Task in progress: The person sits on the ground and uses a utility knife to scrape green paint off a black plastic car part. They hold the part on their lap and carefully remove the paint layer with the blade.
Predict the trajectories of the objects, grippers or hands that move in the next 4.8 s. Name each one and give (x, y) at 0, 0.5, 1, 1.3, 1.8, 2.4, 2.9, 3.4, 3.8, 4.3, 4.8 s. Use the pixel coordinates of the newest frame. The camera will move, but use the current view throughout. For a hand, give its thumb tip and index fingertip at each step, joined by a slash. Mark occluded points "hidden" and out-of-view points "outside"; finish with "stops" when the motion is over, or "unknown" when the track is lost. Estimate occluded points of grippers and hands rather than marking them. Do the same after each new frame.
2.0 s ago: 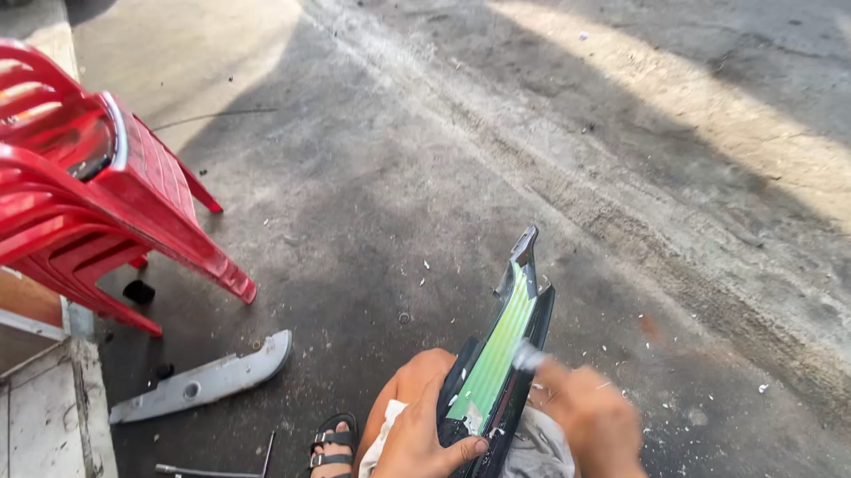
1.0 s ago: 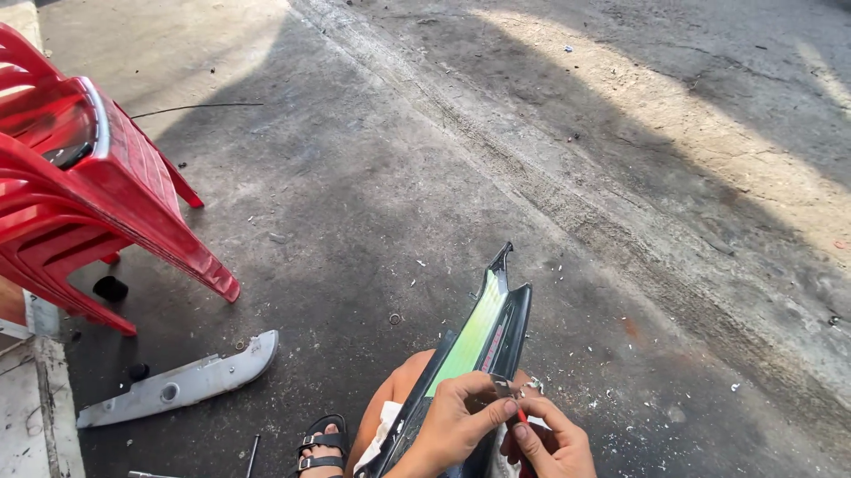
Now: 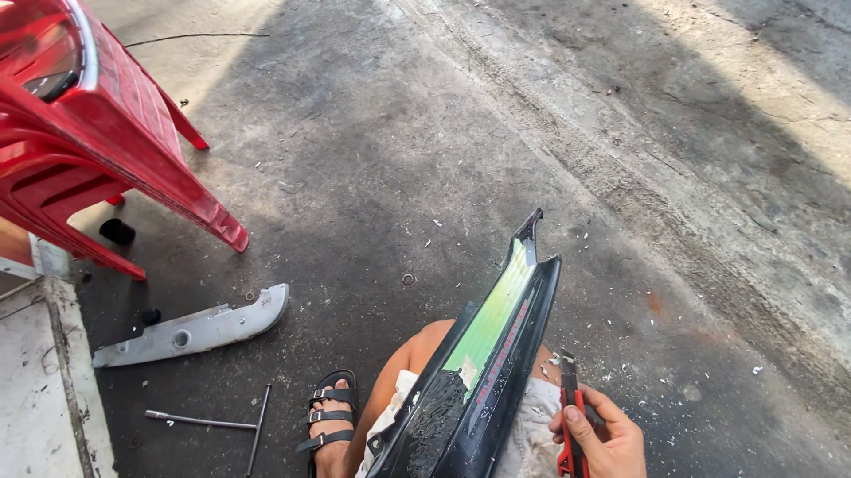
black plastic panel with green stripe: (480, 351) (480, 351) (480, 351) (488, 360) (507, 366) (512, 363) stops
red utility knife: (572, 409) (565, 420) (521, 448) (531, 442) (537, 445) (544, 437) (547, 428) (542, 444) (539, 443) (542, 441) (544, 428)
left hand: (463, 357)/(457, 358) (435, 420)/(426, 354) (390, 360)/(381, 323) (480, 439)/(468, 337) (500, 460)/(471, 344) (511, 453)/(466, 345) (516, 438)/(458, 345) (509, 455)/(464, 347) (508, 455)/(470, 348) (512, 453)/(469, 349) (518, 433)/(463, 350)
right hand: (571, 415)/(570, 389) (560, 441)/(560, 407) (524, 468)/(512, 437) (523, 466)/(511, 438) (522, 462)/(519, 438) (530, 448)/(525, 430) (535, 443)/(530, 421) (529, 458)/(524, 435) (528, 452)/(520, 436) (527, 448)/(525, 433) (534, 444)/(529, 422)

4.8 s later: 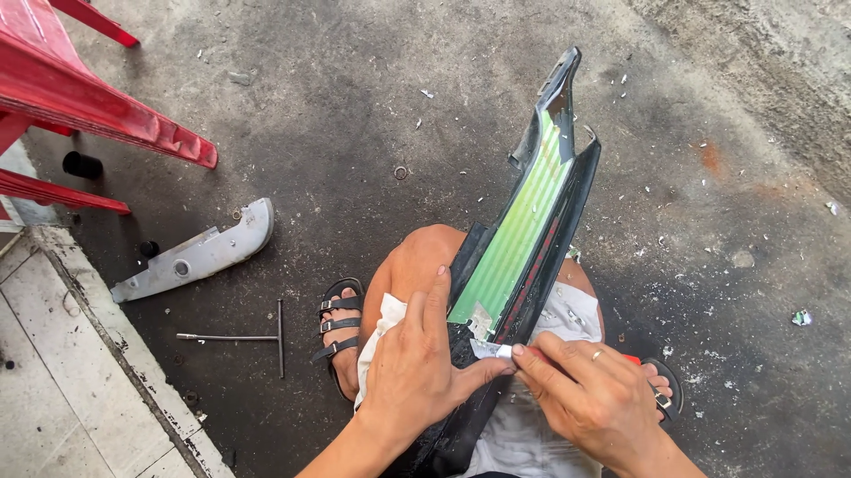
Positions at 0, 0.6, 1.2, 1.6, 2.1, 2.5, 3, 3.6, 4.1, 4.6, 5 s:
black plastic panel with green stripe: (493, 292) (495, 298) (497, 305) (496, 309) (497, 309) (496, 305) stops
red utility knife: (543, 355) (556, 353) (544, 378) (543, 371) (539, 374) (542, 366) (550, 352) (538, 365) (552, 338) (536, 367) (545, 356)
left hand: (509, 363)/(438, 272) (517, 385)/(445, 293) (500, 395)/(461, 276) (504, 379)/(457, 289) (503, 383)/(451, 281) (508, 378)/(451, 282) (505, 356)/(447, 281) (501, 374)/(448, 282) (498, 340)/(443, 280) (502, 382)/(470, 279) (503, 364)/(452, 275)
right hand: (531, 371)/(523, 350) (534, 363)/(532, 343) (521, 398)/(517, 377) (528, 384)/(521, 368) (524, 392)/(516, 371) (527, 383)/(521, 365) (533, 369)/(525, 344) (520, 382)/(514, 362) (530, 354)/(528, 326) (519, 387)/(511, 366) (528, 375)/(519, 352)

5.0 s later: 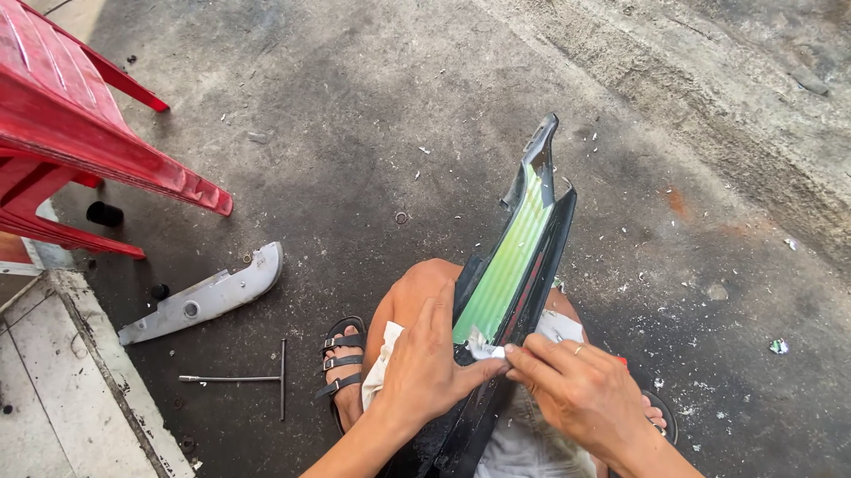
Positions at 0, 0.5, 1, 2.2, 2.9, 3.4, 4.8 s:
red utility knife: (536, 355) (536, 350) (532, 348) (531, 357) (536, 346) (530, 380) (527, 358)
left hand: (500, 365)/(452, 285) (497, 359)/(445, 288) (497, 358)/(445, 287) (496, 369)/(451, 286) (495, 353)/(445, 283) (492, 386)/(443, 294) (492, 367)/(441, 293)
right hand: (522, 373)/(513, 351) (518, 366)/(513, 344) (514, 366)/(508, 345) (515, 376)/(510, 357) (518, 363)/(513, 340) (508, 394)/(503, 371) (509, 377)/(502, 354)

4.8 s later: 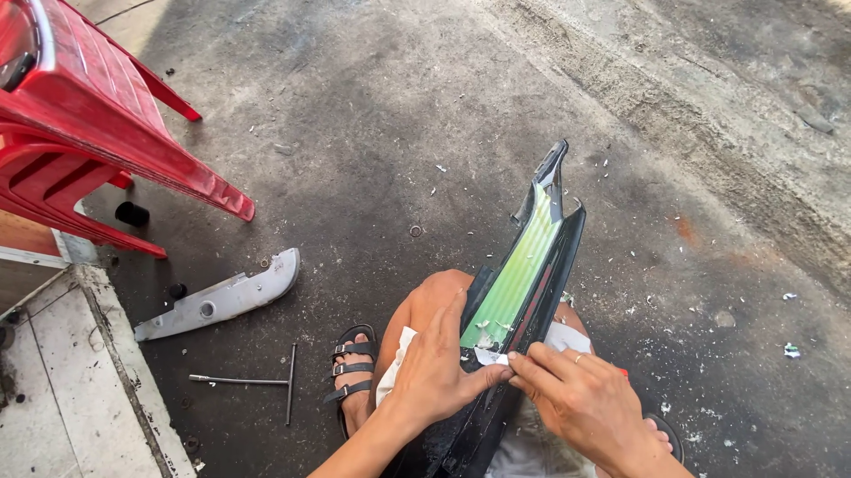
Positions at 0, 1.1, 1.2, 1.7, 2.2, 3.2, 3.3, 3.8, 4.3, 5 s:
black plastic panel with green stripe: (497, 320) (503, 319) (504, 323) (496, 315) (471, 297) (469, 310) (476, 308) (485, 307) (490, 310) (497, 308)
red utility knife: (540, 362) (539, 364) (538, 352) (541, 346) (619, 295) (627, 376) (628, 385) (584, 349) (555, 363) (546, 344)
left hand: (505, 371)/(458, 299) (505, 371)/(463, 295) (503, 358)/(465, 295) (503, 351)/(470, 293) (470, 374)/(481, 326) (433, 415)/(449, 287) (434, 409)/(450, 294) (444, 340)/(450, 298) (477, 372)/(455, 292) (504, 353)/(451, 289)
right hand: (522, 380)/(515, 358) (518, 378)/(515, 357) (520, 366)/(515, 346) (524, 360)/(518, 338) (606, 295)/(610, 276) unknown

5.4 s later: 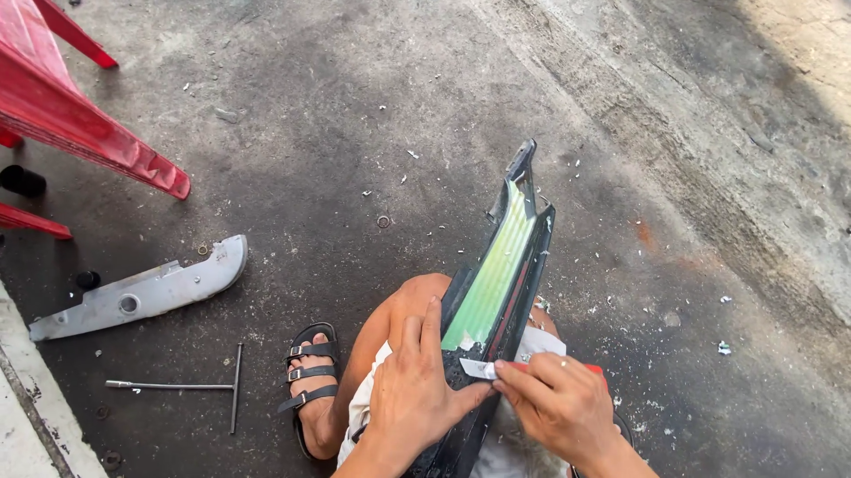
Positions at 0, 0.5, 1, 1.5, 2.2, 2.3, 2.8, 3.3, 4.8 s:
black plastic panel with green stripe: (477, 323) (474, 323) (474, 329) (472, 339) (474, 335) (472, 335) (478, 342) (476, 343) (478, 337)
red utility knife: (525, 372) (531, 369) (530, 364) (528, 369) (525, 366) (525, 363) (525, 358) (521, 385) (541, 357)
left hand: (487, 388)/(429, 304) (488, 375)/(434, 295) (485, 374)/(445, 303) (487, 375)/(446, 312) (485, 375)/(446, 318) (487, 373)/(445, 320) (482, 364)/(451, 327) (490, 394)/(451, 329) (489, 403)/(452, 322)
right hand: (503, 384)/(500, 369) (510, 381)/(507, 368) (509, 380)/(505, 365) (507, 383)/(502, 367) (505, 382)/(500, 367) (507, 379)/(501, 365) (503, 372)/(501, 356) (499, 399)/(497, 381) (518, 373)/(517, 359)

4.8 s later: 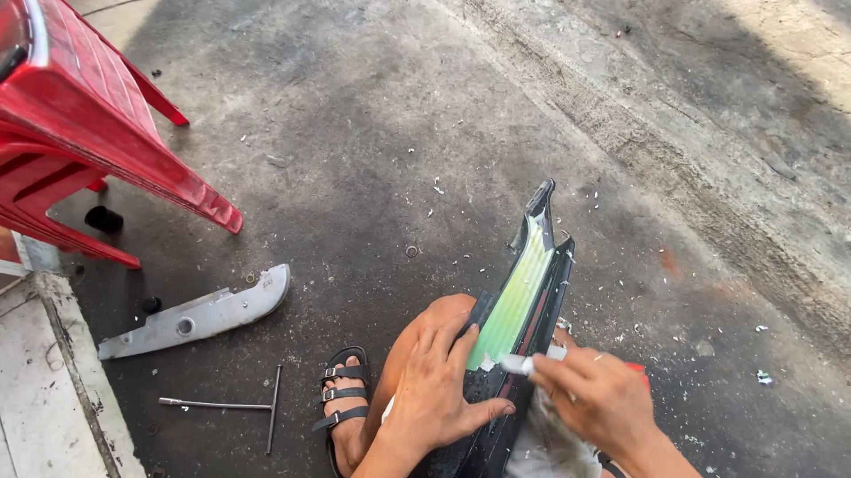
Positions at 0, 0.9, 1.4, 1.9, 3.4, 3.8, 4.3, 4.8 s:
black plastic panel with green stripe: (500, 345) (500, 342) (527, 335) (547, 339) (562, 363) (555, 361) (553, 360) (547, 355)
red utility knife: (561, 368) (540, 379) (579, 405) (614, 363) (531, 428) (544, 417) (553, 407) (559, 393)
left hand: (511, 409)/(476, 331) (497, 392)/(475, 319) (515, 395)/(502, 297) (516, 400)/(522, 281) (521, 420)/(545, 323) (527, 407)/(533, 341) (534, 398)/(525, 326) (545, 381)/(496, 354)
right hand: (540, 383)/(538, 369) (523, 400)/(513, 376) (575, 421)/(564, 393) (592, 412)/(593, 364) (526, 457)/(527, 415) (529, 441)/(530, 401) (540, 427)/(539, 393) (548, 413)/(553, 379)

